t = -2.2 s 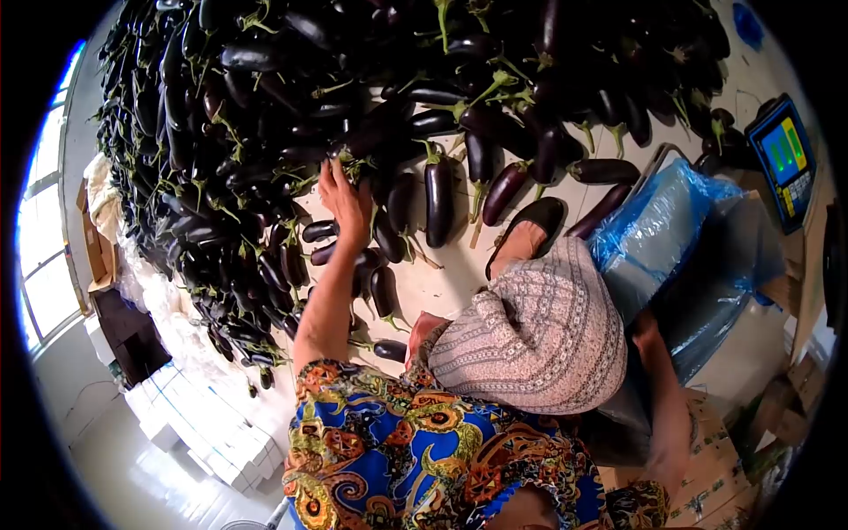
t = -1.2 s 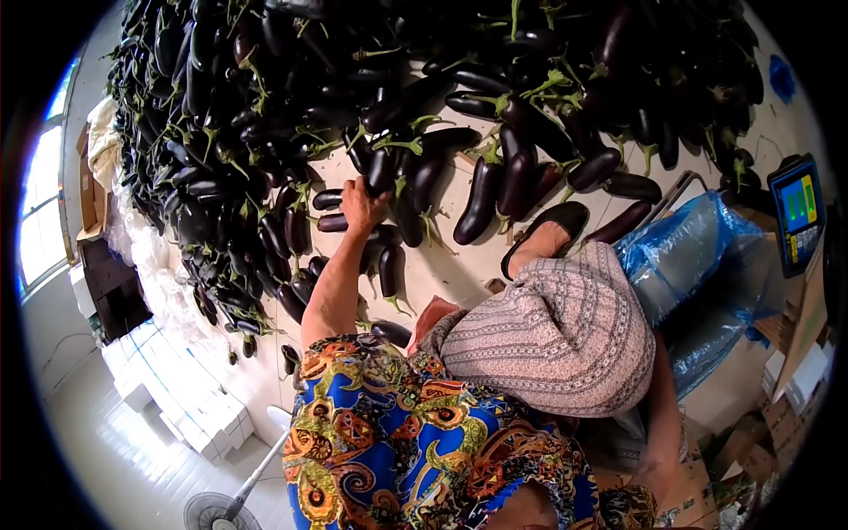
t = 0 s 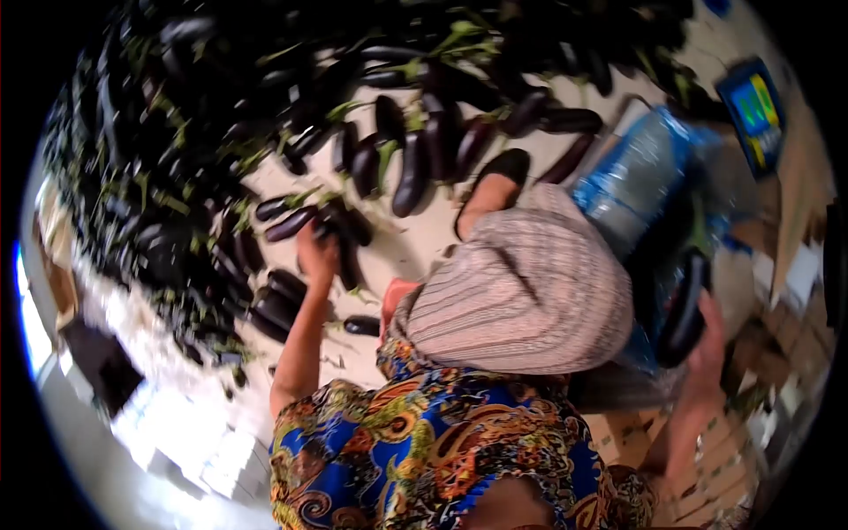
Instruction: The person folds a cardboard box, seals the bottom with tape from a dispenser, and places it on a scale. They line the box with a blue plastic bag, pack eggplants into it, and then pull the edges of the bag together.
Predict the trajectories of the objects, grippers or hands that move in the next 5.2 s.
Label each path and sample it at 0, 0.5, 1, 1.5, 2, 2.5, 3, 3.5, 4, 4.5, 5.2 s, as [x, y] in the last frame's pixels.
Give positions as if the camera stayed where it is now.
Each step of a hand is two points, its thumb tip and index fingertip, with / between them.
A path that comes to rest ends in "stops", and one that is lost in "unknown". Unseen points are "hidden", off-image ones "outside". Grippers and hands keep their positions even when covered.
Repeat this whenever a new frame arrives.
cardboard box: [662, 225] [662, 225] [662, 225] [662, 225] [662, 225] [642, 227] [636, 228] [677, 250] stops
blue plastic bag: [643, 192] [643, 192] [643, 192] [643, 192] [643, 192] [649, 201] [624, 206] [663, 227] stops
purple eggplant: hidden hidden hidden [472, 78] [500, 89] [713, 314] [626, 262] hidden hidden hidden hidden
long dark eggplant: hidden hidden hidden [597, 85] [597, 85] [597, 85] [597, 85] [597, 85] [523, 84] [753, 152] [668, 226]
left hand: [331, 235]/[318, 214] [346, 212]/[327, 198] [448, 158]/[450, 145] [525, 124]/[516, 97] [522, 98]/[508, 75] [726, 328]/[751, 292] [646, 264]/[661, 274] [559, 89]/[561, 83] [569, 137]/[571, 108] [741, 187]/[706, 115] [663, 185]/[670, 172]
right hand: [706, 293]/[694, 276] [623, 240]/[620, 229] [610, 256]/[625, 238] [606, 263]/[614, 256] [685, 264]/[688, 251] [694, 254]/[701, 248] [686, 256]/[695, 249] [717, 284]/[731, 285] [634, 261]/[629, 251] [763, 237]/[754, 189] [661, 223]/[677, 219]

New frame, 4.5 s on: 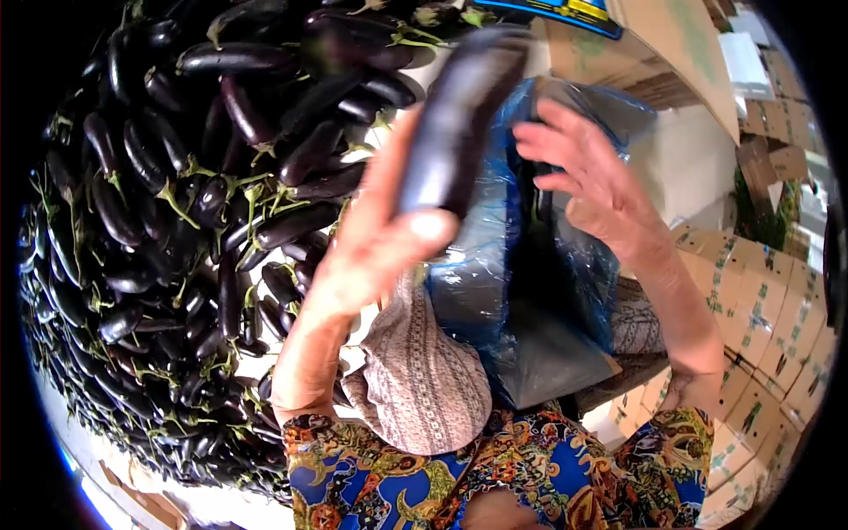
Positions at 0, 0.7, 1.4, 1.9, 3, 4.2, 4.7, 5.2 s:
cardboard box: [537, 252] [537, 252] [533, 236] [533, 220] stops
blue plastic bag: [517, 245] [517, 245] [522, 221] [504, 202] stops
long dark eggplant: [457, 126] [548, 175] [549, 195] [549, 195] [549, 195] [549, 195] hidden hidden
plump dark eggplant: [331, 183] [331, 183] [331, 183] hidden [330, 183] [548, 235] [546, 235] [540, 242]
dark eggplant with green stem: hidden hidden hidden outside outside outside [450, 7] [366, 194]
left hand: [451, 218]/[413, 117] [445, 220]/[449, 192] [480, 100]/[475, 97] [348, 125]/[345, 104] [363, 186]/[365, 164] [461, 30]/[455, 24] [410, 18]/[418, 13] [380, 122]/[381, 135]
right hand: [569, 203]/[545, 118] [532, 188]/[550, 163] [660, 128]/[659, 131] [608, 175]/[607, 165] [532, 258]/[528, 239] [542, 276]/[531, 214] [527, 248]/[531, 225] [525, 235]/[532, 234]

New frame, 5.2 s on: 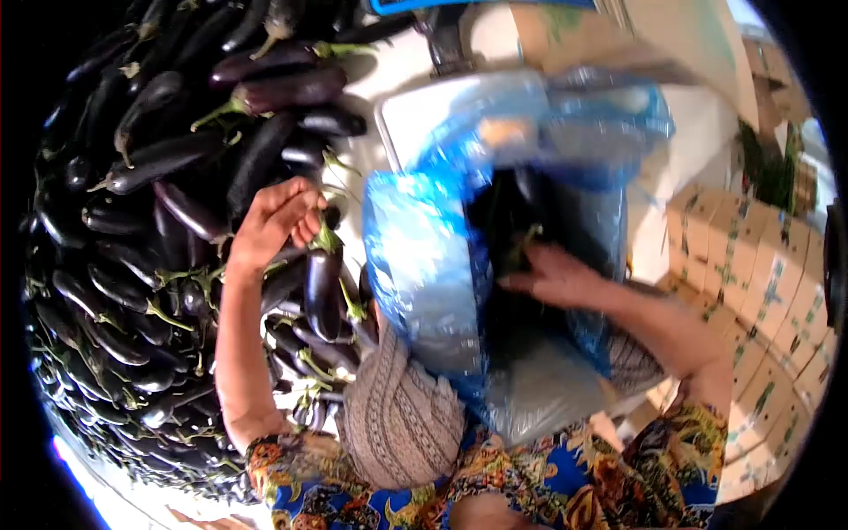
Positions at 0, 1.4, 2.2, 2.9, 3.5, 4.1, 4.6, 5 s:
dark eggplant with green stem: [322, 289] [507, 236] hidden hidden hidden hidden hidden hidden
dark purple eggplant: hidden [278, 307] [518, 237] [500, 264] hidden hidden hidden hidden
reddish purple eggplant: [189, 212] [189, 212] [189, 212] [189, 212] [180, 202] [460, 434] [556, 319] [551, 288]
left hand: [313, 198]/[320, 210] [300, 311]/[279, 285] [500, 307]/[540, 280] [489, 281]/[490, 269] [213, 205]/[186, 224] [417, 425]/[433, 372] [388, 273]/[386, 242] [337, 293]/[334, 275]
right hand: [503, 282]/[515, 267] [497, 222]/[478, 203] [501, 218]/[487, 186] [509, 282]/[518, 256] [517, 268]/[531, 251] [502, 436]/[500, 375] [550, 294]/[582, 256] [556, 293]/[557, 236]

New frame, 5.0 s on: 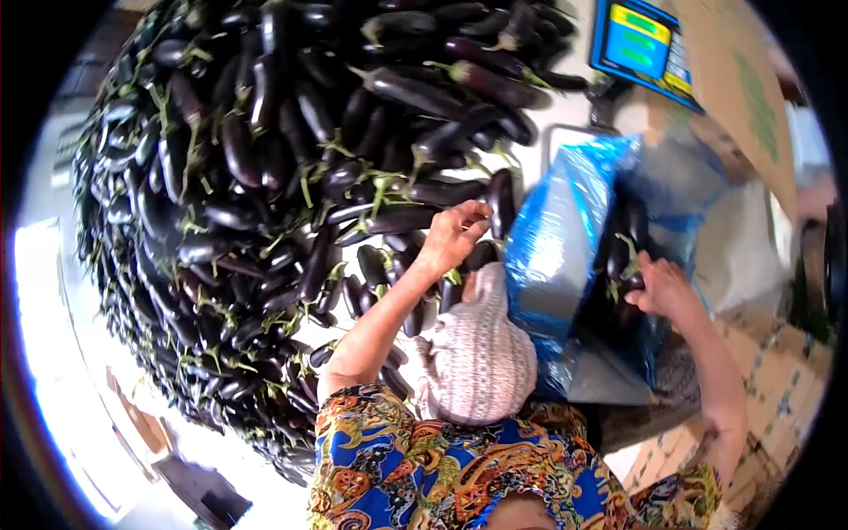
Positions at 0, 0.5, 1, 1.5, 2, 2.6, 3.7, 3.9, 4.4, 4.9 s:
long-stemmed dark eggplant: [314, 113] [315, 110] [549, 216] [623, 282] [613, 300] [614, 299] hidden hidden hidden hidden
slender purple eggplant: hidden [362, 121] [362, 121] [362, 121] [362, 121] [395, 123] [605, 314] [582, 312] stops
left hand: [484, 223]/[486, 211] [344, 128]/[306, 131] [482, 245]/[510, 189] [618, 274]/[632, 268] [458, 134]/[450, 104] [396, 160]/[378, 138] [618, 310]/[605, 290] [603, 320]/[588, 296] [591, 259]/[607, 251] [451, 203]/[454, 192]
right hand: [634, 301]/[645, 260] [626, 279]/[639, 245] [629, 279]/[637, 248] [621, 301]/[615, 256] [606, 281]/[623, 254] [607, 272]/[630, 253] [599, 272]/[609, 237] [600, 281]/[609, 236] [594, 297]/[613, 253] [654, 254]/[668, 223]

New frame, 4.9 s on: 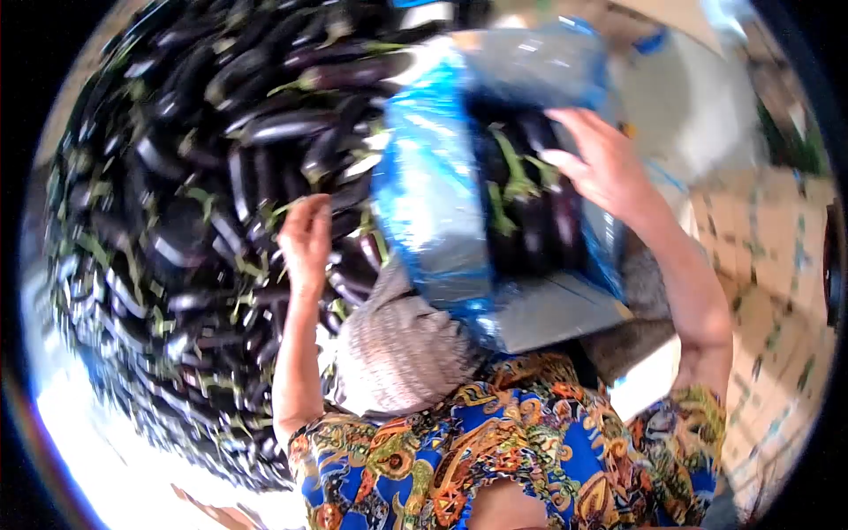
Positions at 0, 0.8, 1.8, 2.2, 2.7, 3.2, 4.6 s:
long-stemmed purple eggplant: hidden [232, 230] [289, 191] [562, 88] [662, 118] [604, 139] [541, 134]
reddish purple eggplant: [176, 243] [176, 243] [174, 248] [242, 243] [602, 130] [557, 139] [596, 127]
left hand: [328, 209]/[327, 198] [247, 242]/[236, 250] [215, 239]/[210, 224] [219, 278]/[198, 248] [576, 190]/[611, 168] [536, 200]/[562, 174] [538, 195]/[548, 183]
right hand: [554, 156]/[557, 115] [538, 192]/[530, 160] [293, 221]/[310, 183] [583, 94]/[561, 87] [671, 118]/[649, 117] [617, 157]/[602, 121] [595, 151]/[609, 133]

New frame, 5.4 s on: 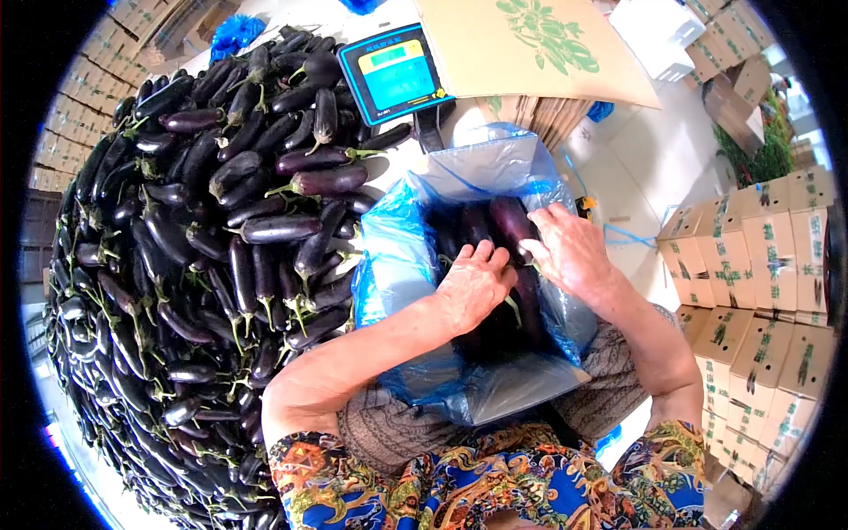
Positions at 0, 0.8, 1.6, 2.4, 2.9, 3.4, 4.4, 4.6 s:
blue plastic bag: [450, 272] [450, 272] [450, 272] [450, 272] [450, 272] [470, 274] [479, 279] [485, 281]
long-stemmed purple eggplant: [480, 236] [495, 234] [500, 231] [451, 207] [459, 196] [304, 328] hidden hidden
reddish purple eggplant: [511, 225] hidden hidden [506, 221] [476, 238] stops
left hand: [489, 293]/[502, 275] [498, 258]/[510, 232] [510, 265]/[525, 235] [443, 225]/[464, 208] [432, 228]/[456, 207] [262, 297]/[265, 291] [413, 202]/[396, 182] [397, 186]/[399, 182]
right hand: [529, 245]/[539, 225] [524, 245]/[529, 229] [522, 254]/[524, 230] [502, 241]/[528, 211] [471, 267]/[490, 216] [554, 190]/[563, 170] [538, 147]/[538, 150] [559, 155]/[557, 157]

